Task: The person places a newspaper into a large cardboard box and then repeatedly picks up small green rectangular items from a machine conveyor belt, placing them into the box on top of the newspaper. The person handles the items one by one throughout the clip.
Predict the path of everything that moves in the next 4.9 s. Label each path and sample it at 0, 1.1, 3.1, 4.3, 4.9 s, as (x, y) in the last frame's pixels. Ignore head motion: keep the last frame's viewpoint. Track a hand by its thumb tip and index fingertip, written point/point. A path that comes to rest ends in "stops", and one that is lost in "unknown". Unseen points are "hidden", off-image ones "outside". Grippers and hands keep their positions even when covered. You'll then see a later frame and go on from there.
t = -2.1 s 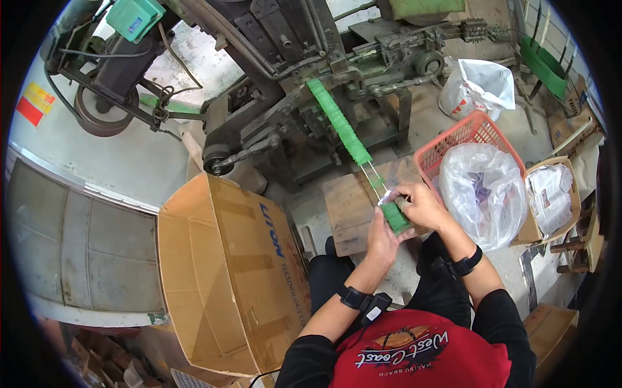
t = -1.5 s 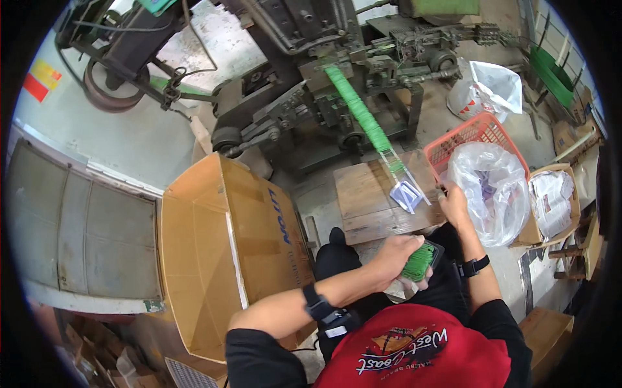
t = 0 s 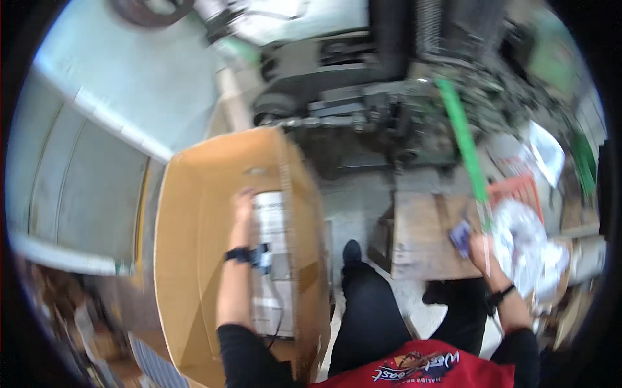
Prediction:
stack of green clips: hidden hidden (469, 261) (269, 206) (282, 200)
clear plastic tray: hidden (453, 268) (463, 259) hidden hidden
left hand: (255, 190)/(256, 185) (445, 256)/(448, 255) (469, 241)/(476, 244) (263, 201)/(265, 202) (259, 202)/(255, 195)
right hand: (473, 245)/(472, 242) (461, 269)/(460, 268) (496, 252)/(494, 244) (484, 245)/(484, 243) (480, 247)/(479, 244)

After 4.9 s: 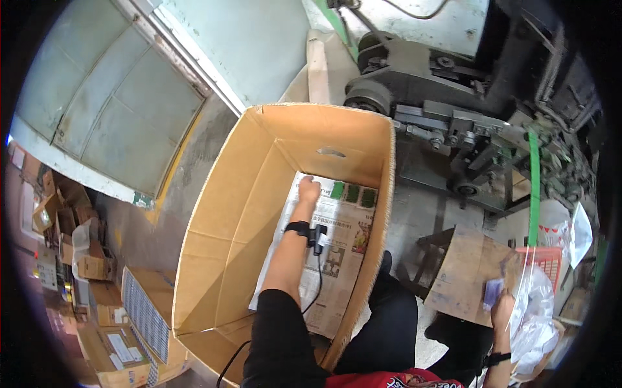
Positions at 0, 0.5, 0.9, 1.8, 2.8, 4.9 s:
stack of green clips: hidden hidden hidden (494, 296) (484, 352) hidden
clear plastic tray: hidden (546, 286) (540, 278) (498, 310) (487, 362) hidden
left hand: (314, 186)/(311, 177) (509, 183)/(498, 156) (551, 260)/(545, 254) (497, 293)/(504, 298) (499, 339)/(498, 343) (296, 154)/(301, 144)
right hand: (501, 299)/(501, 296) (552, 287)/(549, 288) (543, 282)/(538, 280) (518, 288)/(517, 281) (505, 360)/(513, 348) (493, 288)/(490, 289)

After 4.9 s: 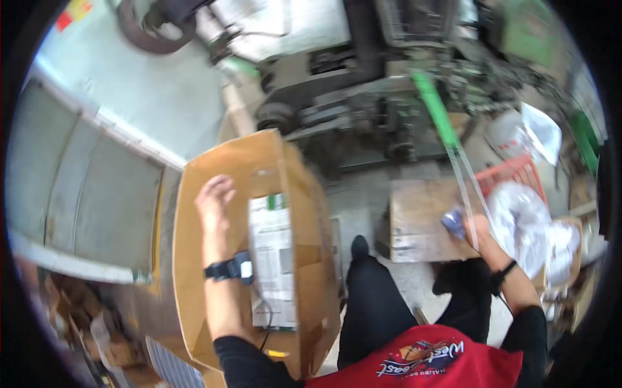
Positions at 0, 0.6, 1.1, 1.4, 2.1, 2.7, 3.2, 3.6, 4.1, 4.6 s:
stack of green clips: hidden hidden (452, 137) (480, 208) (493, 269) (226, 194) (257, 217) (254, 209) (254, 209) hidden
clear plastic tray: hidden (474, 170) (459, 242) (468, 239) (479, 269) hidden hidden hidden hidden hidden
left hand: (222, 185)/(223, 177) (469, 148)/(470, 153) (450, 227)/(461, 229) (455, 222)/(471, 224) (481, 247)/(485, 258) (223, 173)/(225, 181) (256, 225)/(257, 223) (259, 220)/(260, 220) (237, 218)/(241, 215) (416, 133)/(408, 120)
right hand: (460, 222)/(458, 225) (483, 174)/(479, 176) (455, 144)/(443, 127) (476, 188)/(468, 181) (505, 225)/(505, 214) (469, 225)/(471, 216) (476, 231)/(473, 220) (474, 228)/(473, 222) (466, 237)/(463, 232) (505, 176)/(505, 182)

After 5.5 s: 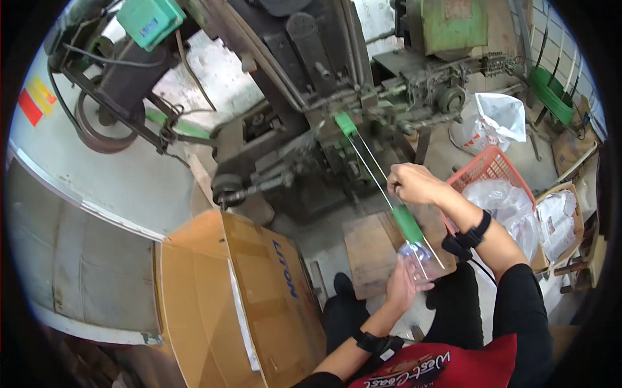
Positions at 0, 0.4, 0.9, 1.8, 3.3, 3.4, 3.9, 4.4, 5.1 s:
stack of green clips: (407, 224) (420, 247) (424, 257) (437, 274) (208, 257) (224, 263) (246, 276) (244, 275) hidden
left hand: (398, 255)/(422, 255) (408, 254)/(430, 250) (404, 241)/(422, 239) (424, 255)/(434, 254) (196, 252)/(205, 251) (215, 263)/(221, 262) (243, 284)/(244, 282) (264, 282)/(258, 279) (180, 282)/(187, 275)
right hand: (402, 188)/(398, 192) (422, 226)/(417, 222) (431, 240)/(420, 230) (443, 263)/(437, 254) (488, 251)/(490, 226) (490, 248)/(486, 226) (500, 260)/(495, 248) (495, 266)/(495, 252) (435, 240)/(438, 237)

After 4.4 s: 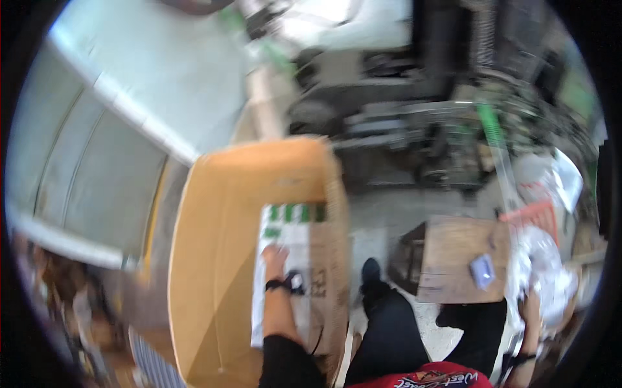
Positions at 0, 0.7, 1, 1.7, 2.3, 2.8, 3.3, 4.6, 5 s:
stack of green clips: hidden hidden hidden hidden hidden (505, 133) (491, 128) (485, 242) (485, 242)
clear plastic tray: hidden hidden hidden (459, 303) (427, 314) (437, 305) (416, 294) (419, 289) (420, 290)
left hand: (294, 247)/(287, 241) (216, 238)/(227, 229) (471, 227)/(456, 196) (458, 293)/(459, 287) (430, 297)/(434, 303) (431, 288)/(447, 294) (406, 281)/(425, 282) (409, 277)/(426, 278) (411, 277)/(428, 277)
right hand: (523, 308)/(528, 296) (498, 266)/(499, 263) (486, 267)/(486, 266) (465, 308)/(465, 306) (459, 311)/(460, 303) (538, 263)/(543, 236) (501, 145)/(490, 114) (500, 143)/(490, 115) (501, 144)/(492, 125)

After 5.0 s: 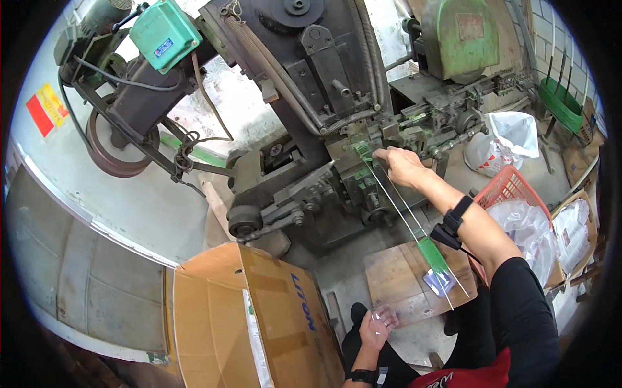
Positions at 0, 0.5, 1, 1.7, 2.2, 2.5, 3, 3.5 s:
stack of green clips: (431, 255) (417, 250) (440, 283) (430, 326) (210, 298) (259, 313) (279, 311) hidden
clear plastic tray: (383, 319) (432, 322) (452, 296) (446, 345) hidden hidden hidden hidden
left hand: (369, 312)/(388, 306) (418, 307)/(438, 305) (434, 284)/(450, 275) (442, 319)/(455, 327) (195, 301)/(206, 304) (243, 320)/(246, 318) (260, 326)/(264, 322) (222, 337)/(227, 333)
right hand: (394, 169)/(379, 158) (419, 223)/(411, 219) (462, 280)/(453, 271) (510, 291)/(503, 282) (503, 308)/(500, 303) (523, 308)/(523, 305) (532, 305)/(531, 305) (506, 332)/(506, 334)

